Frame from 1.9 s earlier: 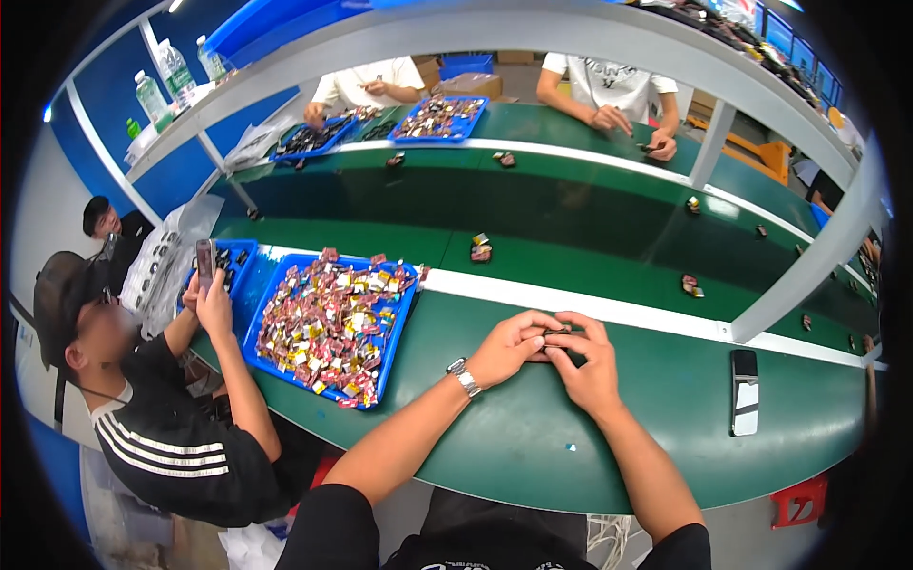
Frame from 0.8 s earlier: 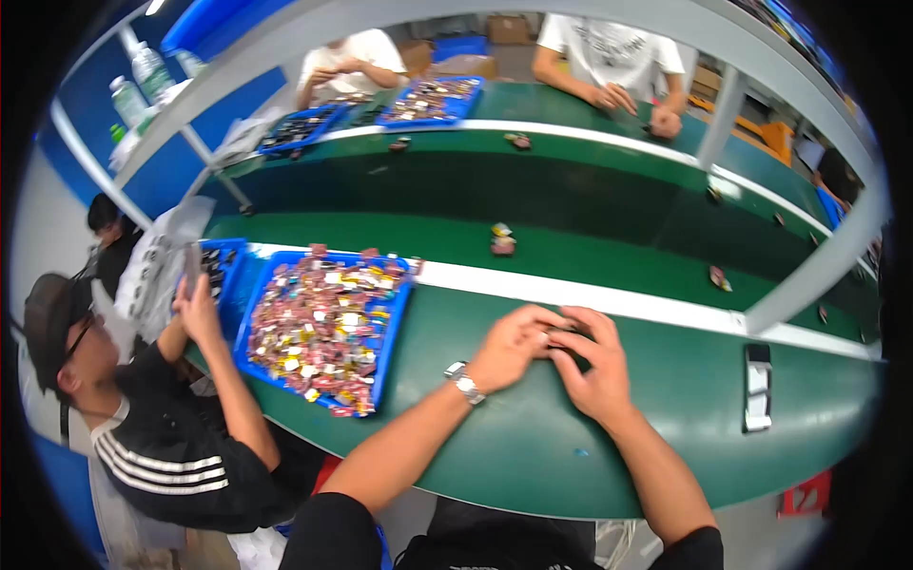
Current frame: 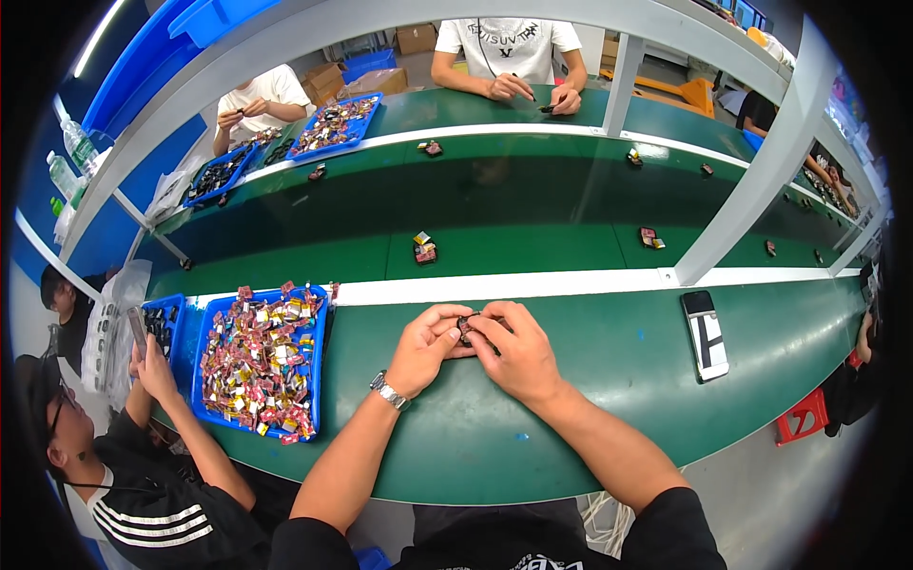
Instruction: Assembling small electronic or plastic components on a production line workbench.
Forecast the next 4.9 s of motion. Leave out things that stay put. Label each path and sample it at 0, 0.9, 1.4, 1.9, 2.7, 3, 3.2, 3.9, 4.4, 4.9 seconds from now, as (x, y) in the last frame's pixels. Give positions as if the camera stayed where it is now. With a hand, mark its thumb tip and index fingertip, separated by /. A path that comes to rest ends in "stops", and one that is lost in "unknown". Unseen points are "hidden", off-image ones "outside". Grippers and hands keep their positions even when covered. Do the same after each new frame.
small black casing with red circuit board and battery: (466, 329) (447, 352) (453, 292) (577, 247) stops
small black casing with red circuit board and battery: (424, 249) (424, 249) (424, 249) (464, 239) (467, 333) (473, 332) stops
left hand: (460, 328)/(470, 312) (468, 328)/(476, 319) (451, 317)/(453, 300) (442, 308)/(446, 304) (457, 329)/(469, 307) (461, 337)/(473, 315) (463, 347)/(473, 316) (459, 334)/(472, 315) stops
right hand: (476, 333)/(476, 322) (478, 336)/(480, 326) (503, 267)/(504, 258) (448, 254)/(474, 237) (487, 348)/(476, 325) (482, 350)/(480, 335) (481, 346)/(479, 337) (476, 341)/(474, 333) stops

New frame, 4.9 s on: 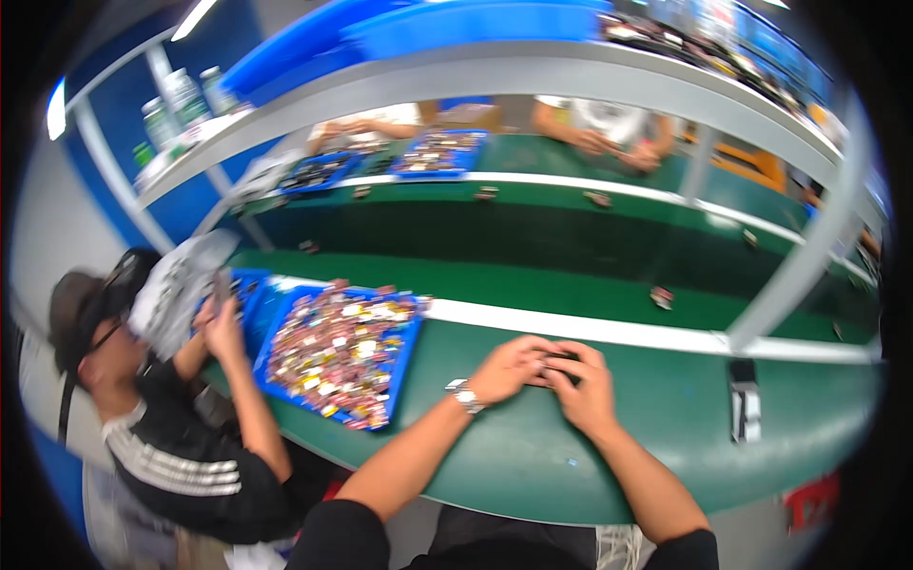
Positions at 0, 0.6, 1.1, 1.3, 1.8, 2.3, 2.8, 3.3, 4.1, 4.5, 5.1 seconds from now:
small black casing with red circuit board and battery: (553, 365) (553, 362) (586, 358) (586, 359) (585, 359) (581, 360) (584, 362) (592, 371) (606, 364) (626, 343) (675, 304)
left hand: (542, 361)/(554, 349) (554, 357)/(564, 350) (534, 360)/(542, 351) (536, 360)/(544, 351) (537, 357)/(548, 346) (540, 357)/(548, 346) (539, 358)/(548, 348) (539, 358)/(545, 350) (537, 357)/(546, 347) (531, 348)/(533, 331) (510, 312)/(514, 301)
right hand: (552, 376)/(550, 362) (559, 377)/(555, 359) (551, 378)/(552, 364) (550, 376)/(549, 363) (559, 366)/(562, 358) (557, 369)/(559, 357) (554, 370)/(559, 359) (553, 373)/(557, 363) (551, 371)/(558, 358) (589, 346)/(598, 331) (572, 346)/(578, 328)

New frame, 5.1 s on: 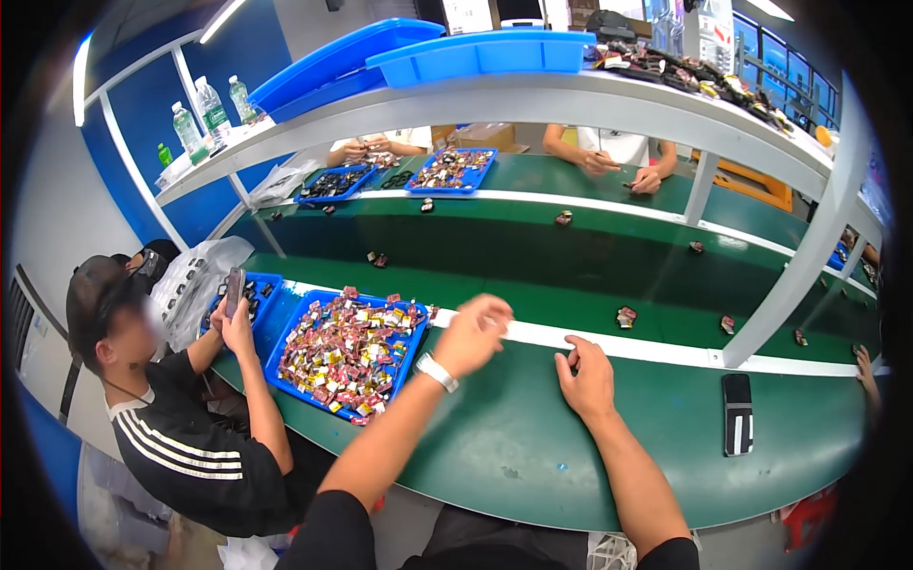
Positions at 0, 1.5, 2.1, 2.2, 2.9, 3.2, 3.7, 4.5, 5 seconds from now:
small black casing with red circuit board and battery: (377, 259) (573, 352) (551, 343) (547, 344) (545, 341) (546, 344) (554, 346) (557, 349) (561, 350)
left hand: (503, 324)/(508, 313) (545, 343)/(547, 344) (538, 353)/(544, 341) (535, 356)/(540, 341) (537, 360)/(545, 343) (536, 363)/(545, 346) (535, 371)/(546, 350) (533, 364)/(545, 349) (532, 361)/(543, 349)
right hand: (562, 357)/(568, 341) (558, 351)/(560, 339) (550, 359)/(555, 340) (546, 363)/(547, 343) (555, 366)/(548, 353) (559, 370)/(552, 361) (548, 369)/(551, 362) (547, 368)/(547, 361) (543, 369)/(542, 361)

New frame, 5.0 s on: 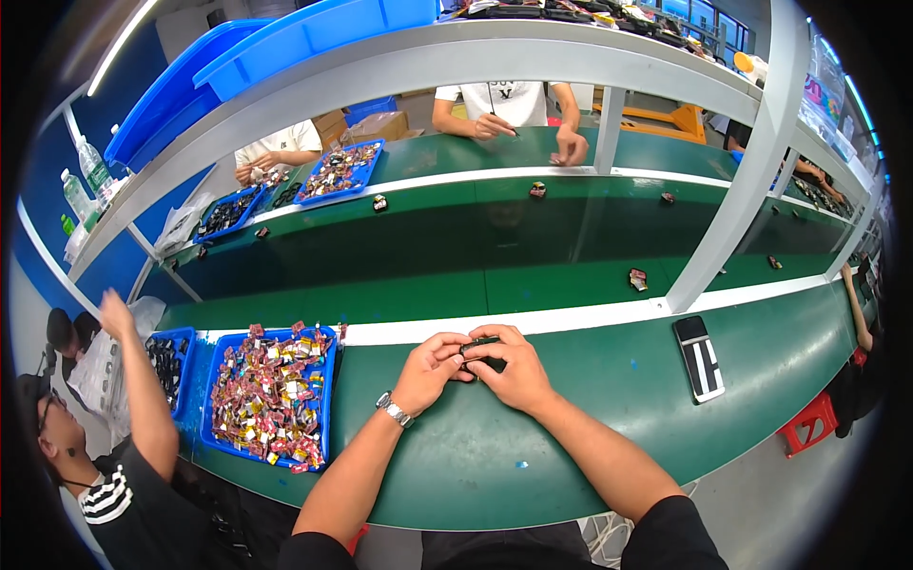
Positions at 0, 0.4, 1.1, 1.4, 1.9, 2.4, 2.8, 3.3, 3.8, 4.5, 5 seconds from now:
small black casing with red circuit board and battery: (479, 352) (475, 354) (471, 353) (471, 352) (470, 354) (469, 357) (467, 356) (468, 354) (469, 356) (477, 359) (528, 289)
left hand: (461, 357)/(469, 341) (460, 356)/(468, 341) (455, 355)/(462, 339) (457, 358)/(462, 342) (458, 355)/(466, 337) (461, 354)/(468, 338) (461, 355)/(469, 338) (461, 355)/(469, 338) (459, 352)/(466, 338) (462, 354)/(462, 338) (450, 338)/(450, 331)
right hand: (474, 364)/(471, 355) (474, 364)/(467, 355) (474, 363)/(467, 354) (474, 364)/(468, 354) (478, 357)/(476, 348) (478, 357)/(479, 345) (476, 354)/(476, 345) (478, 354)/(478, 345) (475, 354)/(475, 345) (475, 353)/(474, 338) (531, 275)/(533, 271)

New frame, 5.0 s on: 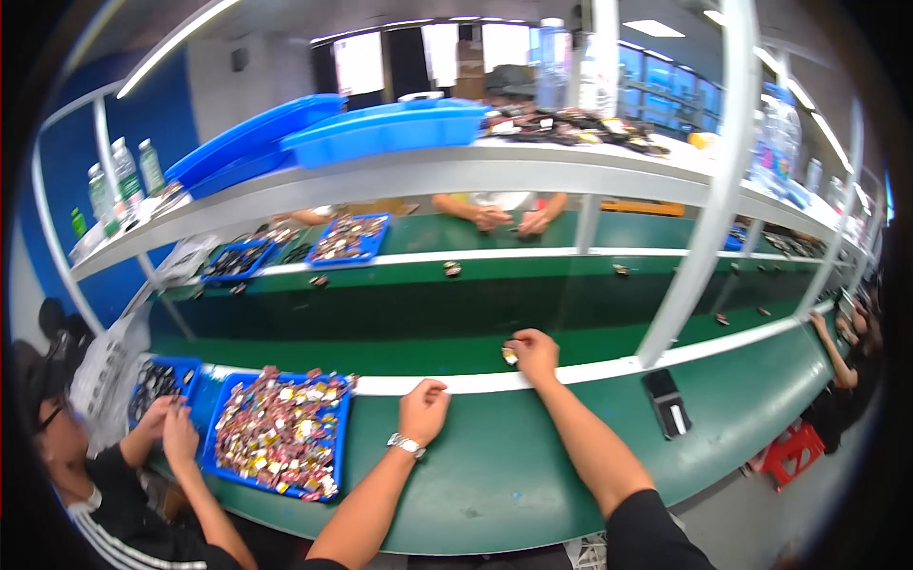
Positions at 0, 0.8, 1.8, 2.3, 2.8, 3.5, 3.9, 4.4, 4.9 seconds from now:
small black casing with red circuit board and battery: (512, 351) (551, 352) stops
left hand: (444, 394)/(444, 388) (439, 404)/(421, 416) outside outside outside outside outside outside (503, 417)/(500, 417)
right hand: (513, 342)/(515, 338) (555, 418)/(573, 430) outside outside outside outside outside outside (576, 380)/(578, 374)

